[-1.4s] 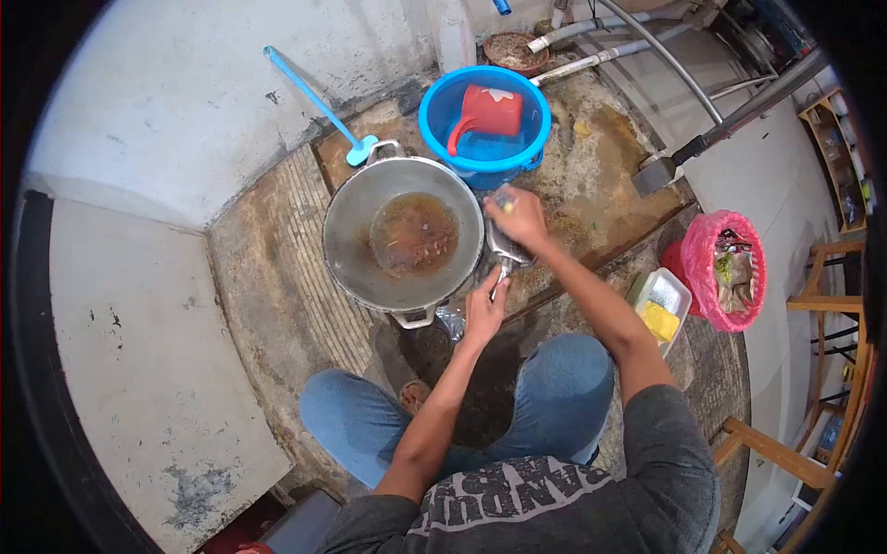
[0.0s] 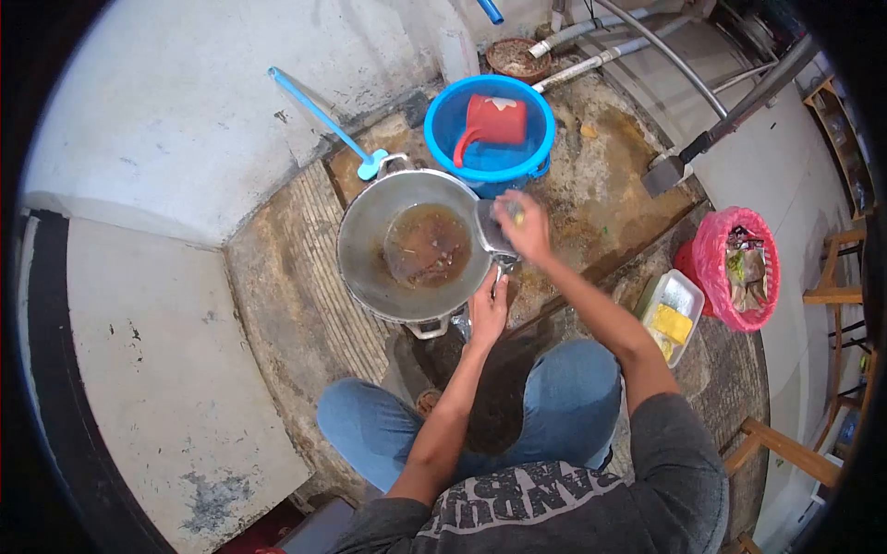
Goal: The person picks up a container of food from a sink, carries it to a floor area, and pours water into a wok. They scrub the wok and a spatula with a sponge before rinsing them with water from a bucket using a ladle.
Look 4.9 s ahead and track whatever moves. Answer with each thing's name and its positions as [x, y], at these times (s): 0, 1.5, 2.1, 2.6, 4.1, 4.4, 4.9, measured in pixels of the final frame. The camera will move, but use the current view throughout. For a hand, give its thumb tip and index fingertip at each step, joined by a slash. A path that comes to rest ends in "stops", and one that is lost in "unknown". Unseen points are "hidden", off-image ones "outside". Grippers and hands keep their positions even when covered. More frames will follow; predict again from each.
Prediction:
metal spatula: [499, 256] [414, 258] [425, 266] [427, 252] [416, 254] [412, 256] [400, 264]
gray scouring sponge: [510, 211] [444, 260] [454, 254] hidden [449, 256] [469, 272] [679, 285]
left hand: [500, 277]/[491, 263] [391, 248]/[399, 238] [369, 244]/[382, 231] [439, 243]/[393, 232] [421, 247]/[436, 228] [403, 248]/[416, 230] [363, 252]/[366, 231]
right hand: [492, 213]/[495, 205] [447, 270]/[441, 244] [442, 266]/[437, 276] [434, 276]/[437, 258] [444, 266]/[443, 236] [474, 283]/[472, 262] [678, 286]/[693, 273]

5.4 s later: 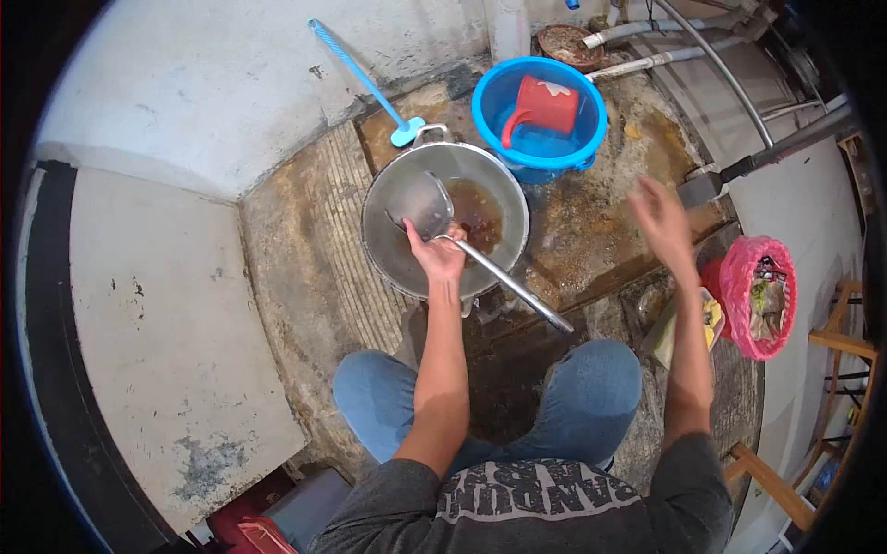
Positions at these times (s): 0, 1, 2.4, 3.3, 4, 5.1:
metal spatula: [468, 249] [492, 221] [463, 176] [481, 171] [485, 189] [467, 174]
red plastic water ladle: [545, 105] [539, 93] [473, 55] [490, 59] [512, 64] [467, 65]
left hand: [404, 221]/[435, 210] [456, 178]/[473, 184] [445, 132]/[453, 147] [437, 126]/[470, 130] [452, 126]/[472, 145] [454, 132]/[461, 138]
right hand: [630, 196]/[642, 176] [533, 138]/[535, 143] [461, 112]/[462, 106] [477, 129]/[491, 111] [503, 118]/[507, 109] [463, 123]/[469, 116]

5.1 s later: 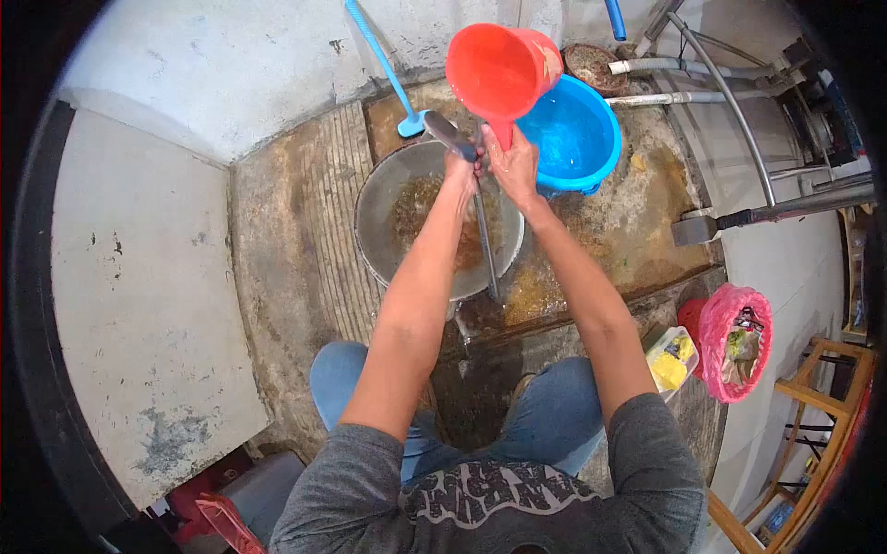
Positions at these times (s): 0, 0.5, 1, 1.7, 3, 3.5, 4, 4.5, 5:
metal spatula: [474, 180] [462, 145] [460, 138] [436, 145] hidden hidden hidden hidden hidden
red plastic water ladle: [500, 72] [496, 61] [493, 49] [542, 91] stops
left hand: [469, 135]/[475, 143] [461, 105]/[463, 104] [463, 99]/[464, 103] [440, 107]/[448, 111] [123, 499]/[141, 505] outside outside [193, 547]/[202, 547] [193, 553]/outside
right hand: [484, 130]/[491, 124] [474, 124]/[485, 112] [481, 118]/[489, 103] [510, 141]/[544, 108] unknown

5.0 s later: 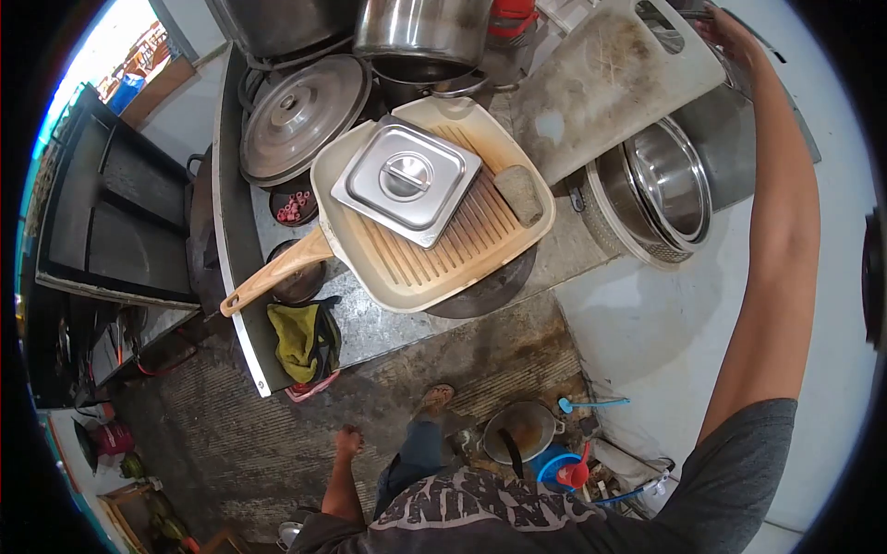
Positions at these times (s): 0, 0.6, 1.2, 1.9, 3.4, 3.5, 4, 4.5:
metal spatula: [735, 25] [749, 5] outside hidden hidden hidden hidden [793, 117]
left hand: [359, 428]/[357, 431] [361, 428]/[360, 432] [365, 423]/[367, 428] [378, 399]/[379, 403] [509, 448]/[502, 449] [513, 443]/[506, 445] [483, 458]/[471, 461] [675, 311]/[677, 300]
right hand: outside/[695, 15] outside outside [780, 294]/[786, 291] [499, 528]/[501, 528] [514, 515]/[517, 514] [559, 493]/[556, 494] [724, 292]/[730, 276]

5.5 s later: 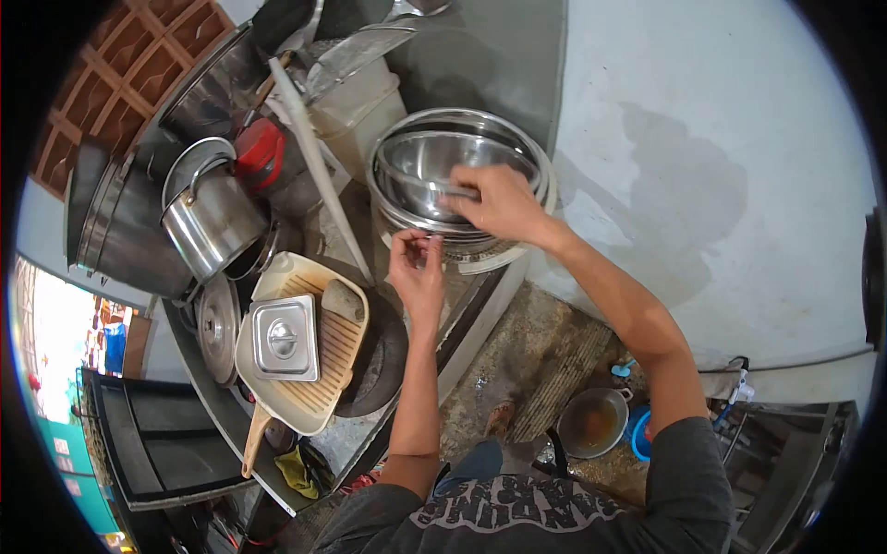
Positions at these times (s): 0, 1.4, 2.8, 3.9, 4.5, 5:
small steel bowl: [450, 173] [619, 301] [490, 177] [442, 181] stops
large steel bowl: [459, 161] [461, 154] [419, 386] [632, 395] [573, 208] [448, 143]
left hand: [437, 236]/[426, 235] [434, 157]/[423, 157] [331, 437]/[312, 388] [517, 375]/[511, 361] [461, 345]/[452, 335] [460, 392]/[454, 385]
right hand: [446, 195]/[468, 192] [664, 302]/[657, 307] [483, 232]/[469, 202] [673, 438]/[663, 436] [689, 190]/[682, 200] [534, 132]/[531, 152]

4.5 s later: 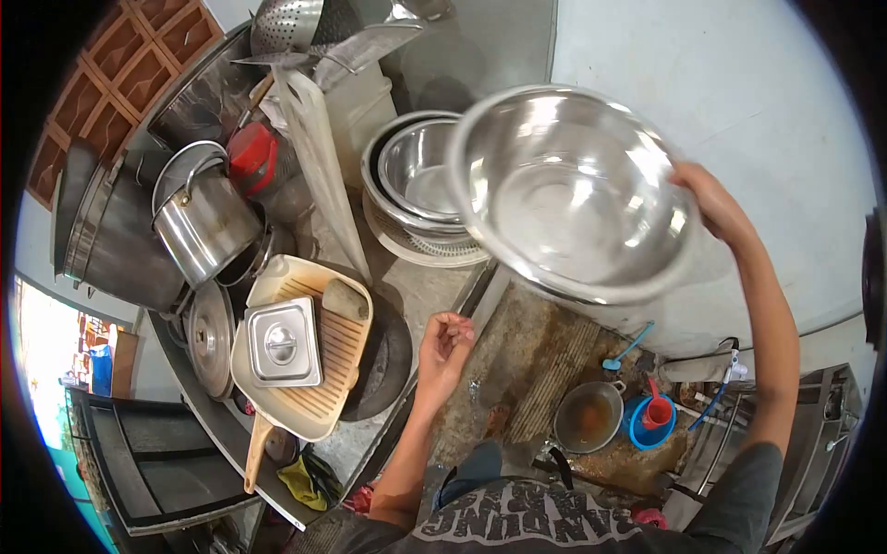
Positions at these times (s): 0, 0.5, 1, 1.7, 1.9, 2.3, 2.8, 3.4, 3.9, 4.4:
large steel bowl: [571, 194] [448, 139] [527, 186] hidden hidden hidden hidden hidden hidden hidden
left hand: [471, 334]/[461, 325] [468, 384]/[462, 377] [501, 387]/[496, 398] [619, 494]/[615, 493] [599, 487]/[594, 487] [561, 463]/[554, 463] [558, 443]/[552, 436] [548, 429]/[547, 422] [555, 416]/[554, 410] [556, 426]/[561, 414]
right hand: [674, 174]/[668, 184] [527, 128]/[523, 148] [680, 297]/[653, 296] [635, 544]/[629, 546] [613, 533]/[613, 535] [627, 479]/[626, 479] [636, 435]/[627, 437] [648, 435]/[642, 438] stops

